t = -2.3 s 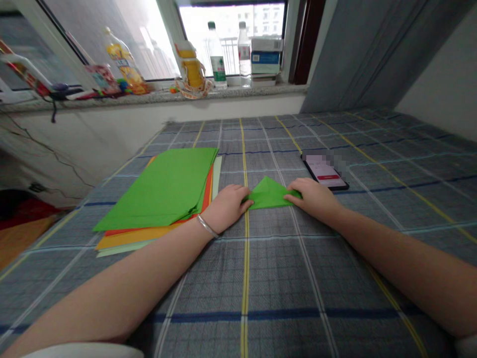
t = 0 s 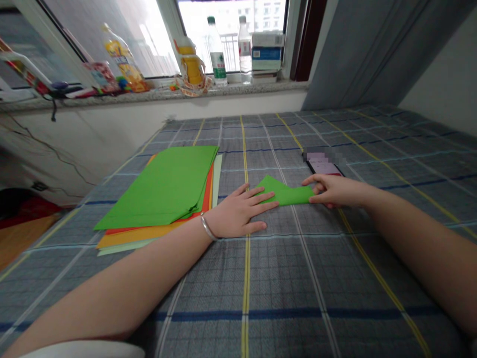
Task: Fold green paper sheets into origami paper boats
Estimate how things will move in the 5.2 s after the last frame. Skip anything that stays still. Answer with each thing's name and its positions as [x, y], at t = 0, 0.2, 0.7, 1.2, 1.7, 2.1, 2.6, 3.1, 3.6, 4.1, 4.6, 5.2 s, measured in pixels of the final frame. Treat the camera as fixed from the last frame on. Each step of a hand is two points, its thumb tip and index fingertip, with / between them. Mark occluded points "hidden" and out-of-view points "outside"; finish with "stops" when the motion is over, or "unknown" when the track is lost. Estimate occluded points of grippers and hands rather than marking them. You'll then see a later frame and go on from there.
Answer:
left hand: [267, 227]/[279, 204] [267, 227]/[280, 205] [267, 226]/[280, 202] [266, 221]/[280, 202] [266, 219]/[278, 201] [268, 220]/[274, 194] [265, 227]/[279, 205] [266, 229]/[274, 207] [266, 227]/[274, 210] [263, 223]/[269, 211] [252, 214]/[261, 213] [244, 210]/[244, 214]
right hand: [310, 202]/[302, 188] [314, 203]/[306, 191] [307, 191]/[305, 187] [316, 205]/[324, 206] [298, 189]/[295, 186] [288, 194]/[289, 193] [289, 193]/[290, 193] [290, 201]/[281, 205] [289, 209]/[279, 208] [297, 206]/[290, 209] [306, 205]/[305, 210] [320, 203]/[324, 210]

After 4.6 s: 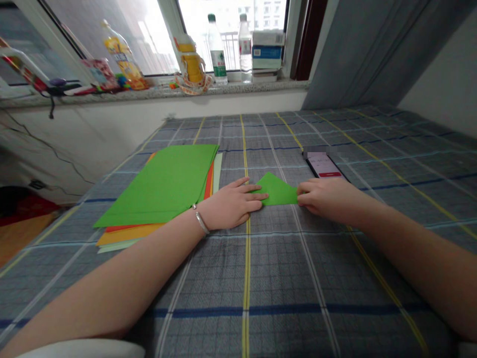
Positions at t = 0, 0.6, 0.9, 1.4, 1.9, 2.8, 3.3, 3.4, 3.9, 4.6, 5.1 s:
folded green paper: [273, 191] [272, 192] [272, 191] [272, 191] [272, 192] [271, 185] [287, 195] [289, 197] [286, 193] [281, 191] [282, 185]
left hand: [252, 213]/[261, 211] [245, 209]/[245, 212] [239, 207]/[236, 212] [231, 208]/[227, 215] [233, 202]/[235, 204] [250, 204]/[251, 179] [253, 202]/[262, 199] [255, 206]/[265, 202] [261, 209]/[264, 198] [259, 205]/[263, 184] [261, 210]/[269, 208]
right hand: [306, 203]/[305, 209] [320, 201]/[324, 208] [322, 201]/[327, 208] [321, 200]/[325, 208] [321, 200]/[324, 206] [297, 196]/[294, 167] [314, 183]/[307, 181] [316, 182]/[308, 178] [310, 180]/[309, 179] [285, 218]/[277, 213] [270, 216]/[275, 215]

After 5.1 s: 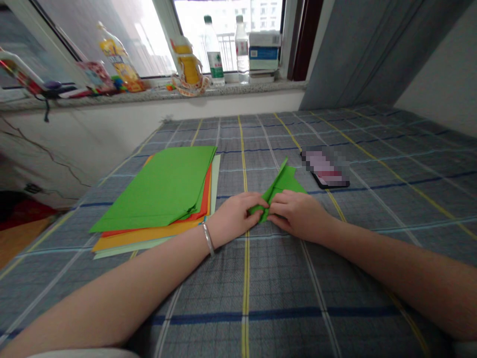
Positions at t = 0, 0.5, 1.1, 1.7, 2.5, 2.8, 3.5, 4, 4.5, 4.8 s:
left hand: [260, 212]/[269, 209] [260, 214]/[266, 212] [264, 219]/[264, 218] [262, 226]/[262, 226] [258, 226]/[267, 224] [259, 225]/[266, 226] [258, 227]/[261, 228] [260, 227]/[260, 228] [262, 218]/[276, 216] [263, 216]/[278, 202]
right hand: [269, 218]/[274, 217] [269, 213]/[275, 214] [273, 209]/[275, 212] [273, 210]/[274, 212] [280, 217]/[270, 223] [283, 218]/[273, 223] [290, 216]/[279, 222] [295, 215]/[285, 221] [290, 194]/[282, 182] [289, 193]/[285, 186]

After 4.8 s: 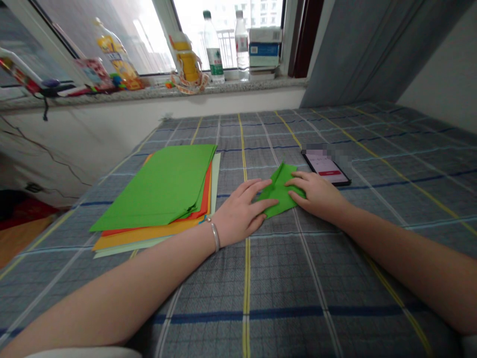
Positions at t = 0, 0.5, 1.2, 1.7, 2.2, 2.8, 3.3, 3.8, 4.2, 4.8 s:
folded green paper: [280, 191] [282, 192] [278, 192] [278, 186] [260, 192] [261, 187] [261, 183] [261, 198] stops
left hand: [263, 215]/[278, 201] [264, 219]/[277, 194] [263, 228]/[276, 203] [270, 219]/[274, 195] [256, 193]/[248, 163] [267, 207]/[269, 180] [244, 178]/[232, 158] [246, 193]/[252, 186] [266, 221]/[279, 206] [261, 218]/[280, 209]
right hand: [290, 192]/[286, 185] [291, 192]/[289, 186] [289, 192]/[283, 187] [291, 182]/[284, 166] [277, 214]/[264, 189] [278, 203]/[271, 182] [286, 195]/[279, 188] [285, 202]/[277, 198] [286, 203]/[279, 198] [286, 211]/[279, 206]

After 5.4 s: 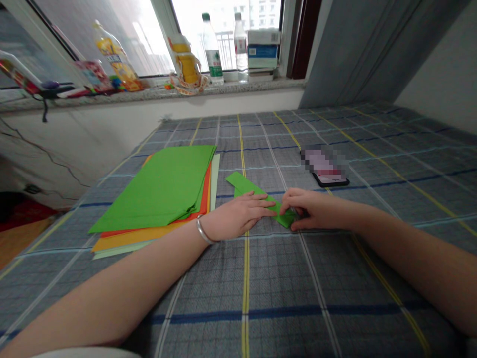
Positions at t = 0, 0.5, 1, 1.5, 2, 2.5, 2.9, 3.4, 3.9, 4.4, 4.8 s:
left hand: [260, 217]/[278, 215] [261, 217]/[276, 216] [264, 218]/[274, 220] [262, 216]/[270, 219] [265, 222]/[281, 219] [271, 227]/[281, 217] [273, 227]/[283, 217] [267, 228]/[279, 219] [264, 225]/[273, 220] [265, 220]/[275, 206] [254, 199]/[249, 181]
right hand: [292, 229]/[283, 219] [291, 229]/[281, 221] [284, 217]/[282, 215] [281, 212]/[286, 211] [281, 209]/[286, 208] [284, 210]/[283, 207] [287, 212]/[280, 203] [294, 212]/[283, 203] [298, 211]/[284, 205] [288, 208]/[285, 207] [276, 212]/[285, 209]

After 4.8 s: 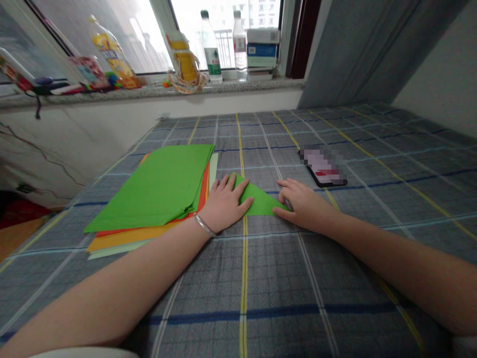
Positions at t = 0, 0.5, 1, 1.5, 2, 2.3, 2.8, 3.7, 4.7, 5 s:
folded green paper: [256, 200] [251, 194] [251, 196] [281, 223] [281, 227] [281, 227] [261, 202] [259, 199] [254, 197] [254, 197]
left hand: [253, 199]/[248, 181] [248, 185]/[224, 158] [260, 203]/[270, 194] [271, 242]/[286, 222] [276, 244]/[293, 226] [274, 241]/[295, 227] [263, 216]/[273, 200] [262, 210]/[271, 209] stops
right hand: [274, 212]/[283, 209] [281, 209]/[286, 208] [289, 195]/[286, 193] [283, 199]/[267, 187] [279, 199]/[271, 182] [281, 198]/[271, 183] [281, 210]/[267, 191] [285, 203]/[276, 200] [276, 209]/[274, 208] [275, 208]/[277, 208]

